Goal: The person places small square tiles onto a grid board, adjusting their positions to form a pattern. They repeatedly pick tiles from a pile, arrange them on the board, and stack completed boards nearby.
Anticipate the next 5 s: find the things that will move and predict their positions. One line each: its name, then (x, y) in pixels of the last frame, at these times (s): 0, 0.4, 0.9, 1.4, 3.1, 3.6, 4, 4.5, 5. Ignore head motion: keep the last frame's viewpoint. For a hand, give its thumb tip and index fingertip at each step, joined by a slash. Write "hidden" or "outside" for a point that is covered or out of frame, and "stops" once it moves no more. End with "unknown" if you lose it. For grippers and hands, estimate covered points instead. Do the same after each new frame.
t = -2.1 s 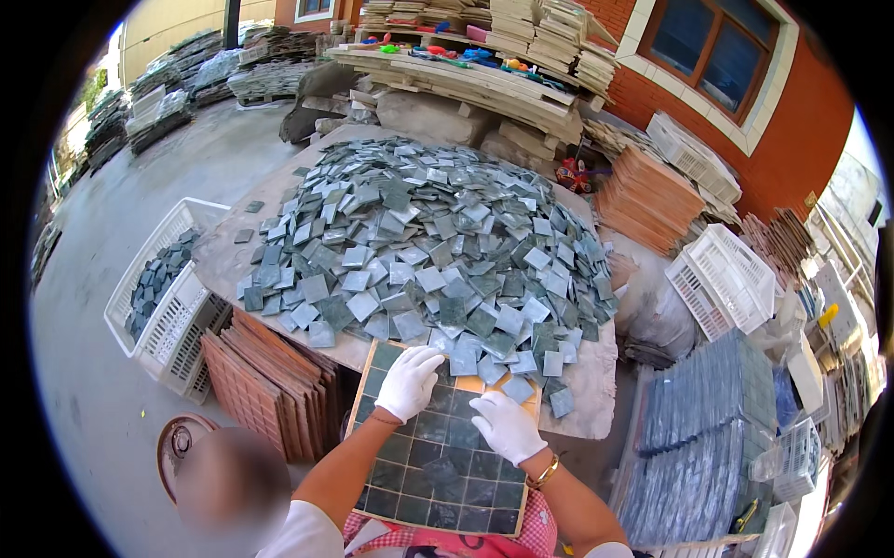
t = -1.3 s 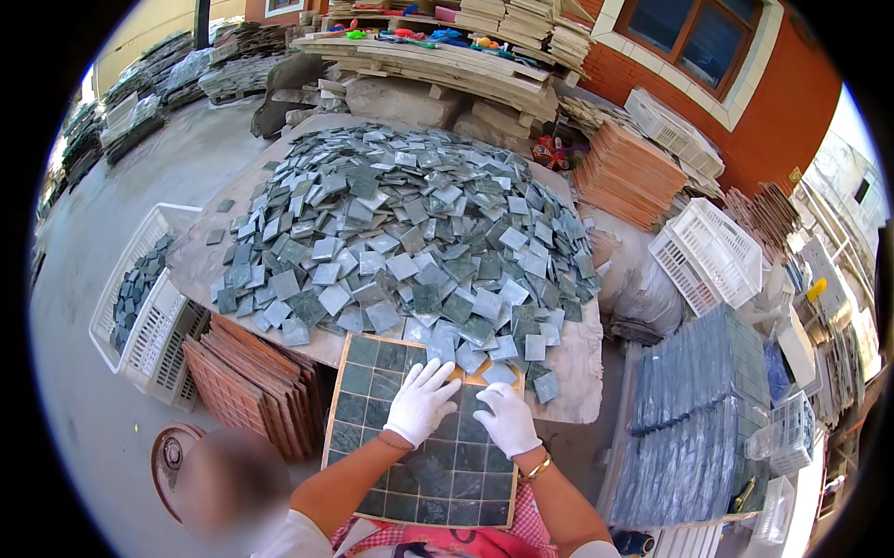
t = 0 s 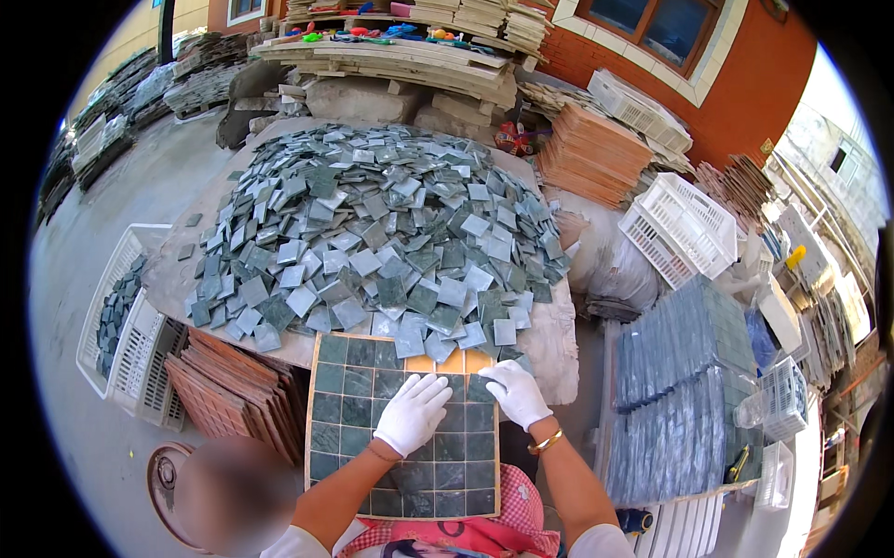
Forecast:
dark green square tile: hidden hidden hidden (495, 318) (421, 357) hidden hidden hidden hidden
gray-green square tile: hidden hidden hidden hidden (406, 400) (448, 364) (451, 352) stops
left hand: (442, 412)/(449, 392) (443, 412)/(449, 392) (462, 436)/(473, 405) (461, 434)/(468, 404) (404, 416)/(400, 382) (446, 382)/(442, 348) (438, 348)/(439, 345) (430, 352)/(431, 342) (436, 368)/(444, 341)
right hand: (489, 385)/(483, 371) (487, 402)/(483, 379) (473, 369)/(464, 359) (489, 341)/(490, 330) (427, 366)/(436, 349) (510, 435)/(504, 432) (492, 439)/(488, 434) (495, 435)/(488, 436) (486, 435)/(481, 432)

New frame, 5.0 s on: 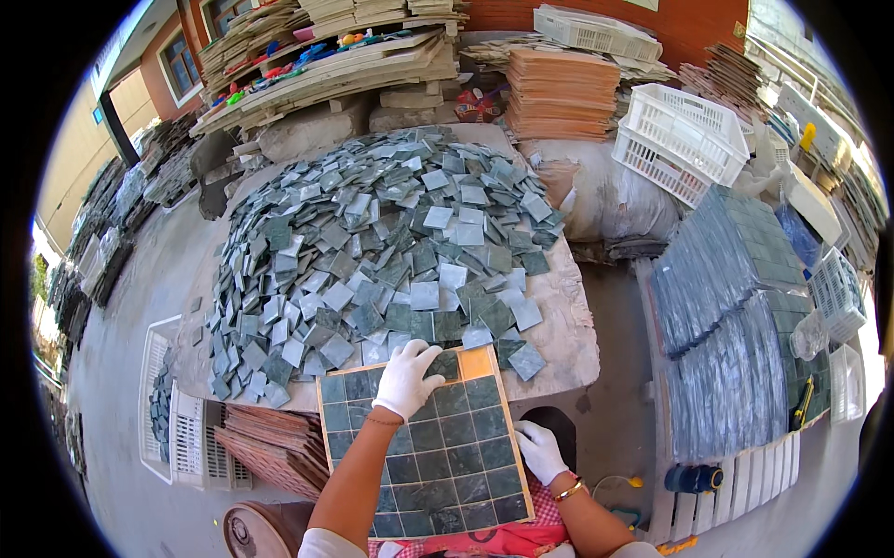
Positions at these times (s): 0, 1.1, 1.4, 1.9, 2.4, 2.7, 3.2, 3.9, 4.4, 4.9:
left hand: (439, 379)/(439, 349) (462, 406)/(451, 386) (460, 407)/(454, 405) (413, 393)/(369, 367) (456, 419)/(421, 376) (436, 490)/(423, 446) (400, 446)/(370, 409) (419, 508)/(404, 477) (363, 511)/(349, 490) (376, 492)/(354, 466)
right hand: (513, 432)/(509, 429) (479, 351)/(480, 344) (484, 363)/(480, 344) (471, 384)/(469, 369) (458, 387)/(468, 348) (452, 483)/(437, 442) (441, 480)/(433, 454) (438, 459)/(424, 442) (373, 487)/(347, 449) (423, 410)/(421, 364)

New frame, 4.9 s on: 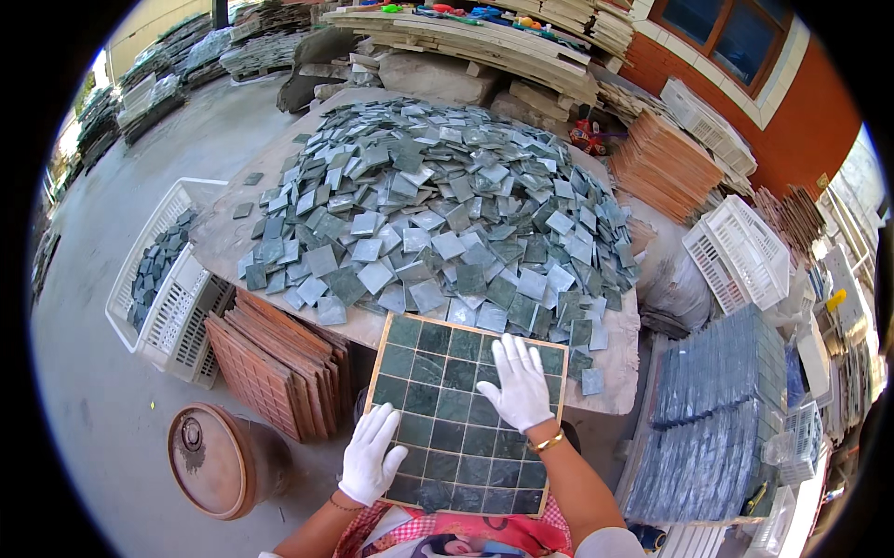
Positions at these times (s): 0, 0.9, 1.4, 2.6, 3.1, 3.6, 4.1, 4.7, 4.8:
yellow grid tray: (464, 414) (464, 414) (464, 414) (481, 416) (461, 433) (459, 434) (484, 422) (470, 395) (466, 392)
orange grid tray marked A: (251, 377) (251, 377) (251, 377) (251, 377) (251, 377) (251, 377) (256, 355) hidden hidden
left hand: (408, 449)/(395, 415) (384, 483)/(367, 441) (412, 437)/(395, 390) (366, 477)/(366, 489) (337, 482)/(341, 491) (342, 479)/(345, 486) (275, 368)/(260, 372) (289, 372)/(281, 354) (301, 363)/(291, 346)
right hand: (480, 384)/(500, 342) (432, 501)/(426, 491) (518, 385)/(539, 339) (573, 458)/(569, 446) (550, 468)/(529, 469) (559, 465)/(536, 464) (565, 464)/(546, 460) (530, 446)/(518, 441) (527, 440)/(513, 435)

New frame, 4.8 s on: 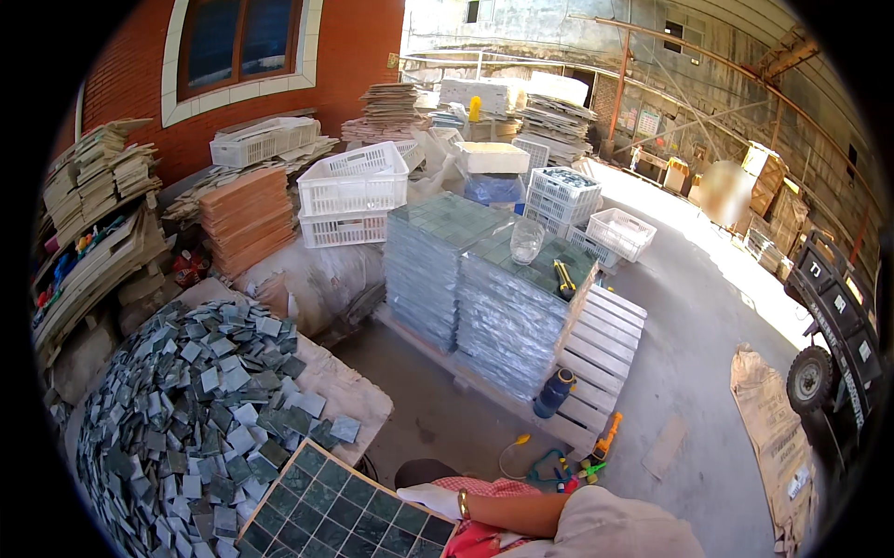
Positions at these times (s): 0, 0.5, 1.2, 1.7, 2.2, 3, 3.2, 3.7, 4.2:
yellow grid tray: (349, 516) (350, 514) (339, 510) (308, 510) (303, 491) stops
orange grid tray marked A: hidden hidden hidden hidden (173, 482) outside outside (327, 546) outside
left hand: outside outside outside outside/(281, 557) outside/(279, 556) outside outside outside outside
right hand: (395, 493)/(393, 499) (400, 485)/(399, 499) (391, 488)/(390, 501) (344, 515)/(328, 505) outside/(282, 556) (434, 504)/(426, 507) (434, 499)/(429, 498) (450, 489)/(431, 487) (438, 449)/(438, 448)

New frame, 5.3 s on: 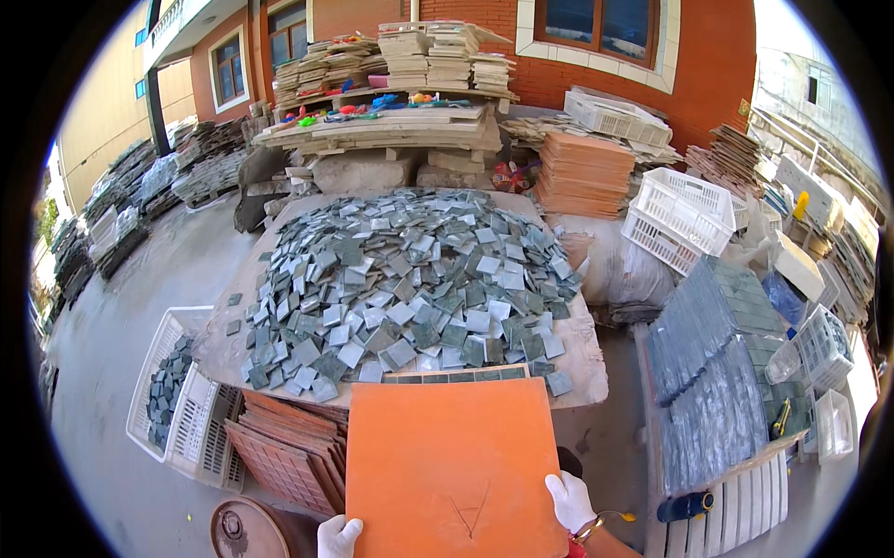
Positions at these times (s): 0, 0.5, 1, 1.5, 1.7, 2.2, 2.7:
yellow grid tray: (458, 375) hidden hidden hidden hidden (458, 455) (451, 461)
orange grid tray marked A: (454, 474) (455, 455) (452, 451) (453, 460) (455, 457) (454, 439) (460, 545)
left hand: (361, 516)/(367, 523) (370, 495)/(362, 512) (378, 459)/(381, 455) (378, 466)/(384, 460) (384, 463)/(394, 458) (351, 452)/(353, 436) (362, 460)/(367, 443)
right hand: (547, 476)/(547, 480) (535, 447)/(541, 459) (536, 442)/(524, 446) (535, 452)/(525, 451) (527, 459)/(515, 455) (538, 433)/(532, 417) (528, 439)/(521, 423)

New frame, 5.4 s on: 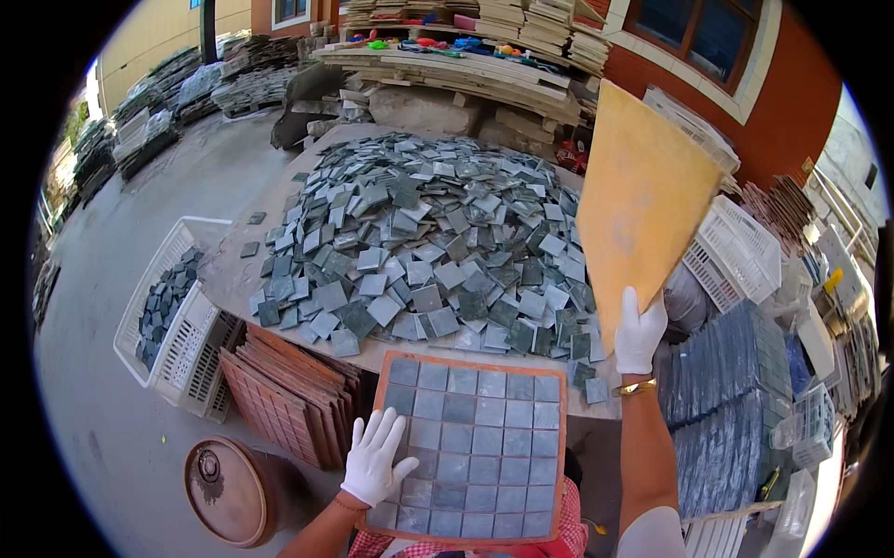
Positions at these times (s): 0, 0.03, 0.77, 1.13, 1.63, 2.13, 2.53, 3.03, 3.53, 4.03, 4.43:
yellow grid tray: (645, 209) (633, 205) (524, 255) stops
left hand: (411, 459)/(394, 418) (420, 456)/(402, 413) (510, 429)/(505, 388) (505, 431)/(507, 394) (460, 461)/(457, 421) (406, 530)/(385, 488) (438, 502)/(409, 454) (551, 529)/(567, 485) (534, 508)/(545, 465) (555, 426)/(554, 386) (476, 459)/(466, 417)
right hand: (624, 294)/(632, 271) (620, 288)/(629, 265) (531, 330)/(527, 296) (531, 415)/(546, 379) (451, 477)/(469, 427) (497, 514)/(496, 488) (551, 489)/(564, 466) (573, 477)/(557, 466) (567, 485)/(548, 475) (560, 489)/(548, 480) (549, 505)/(540, 495)

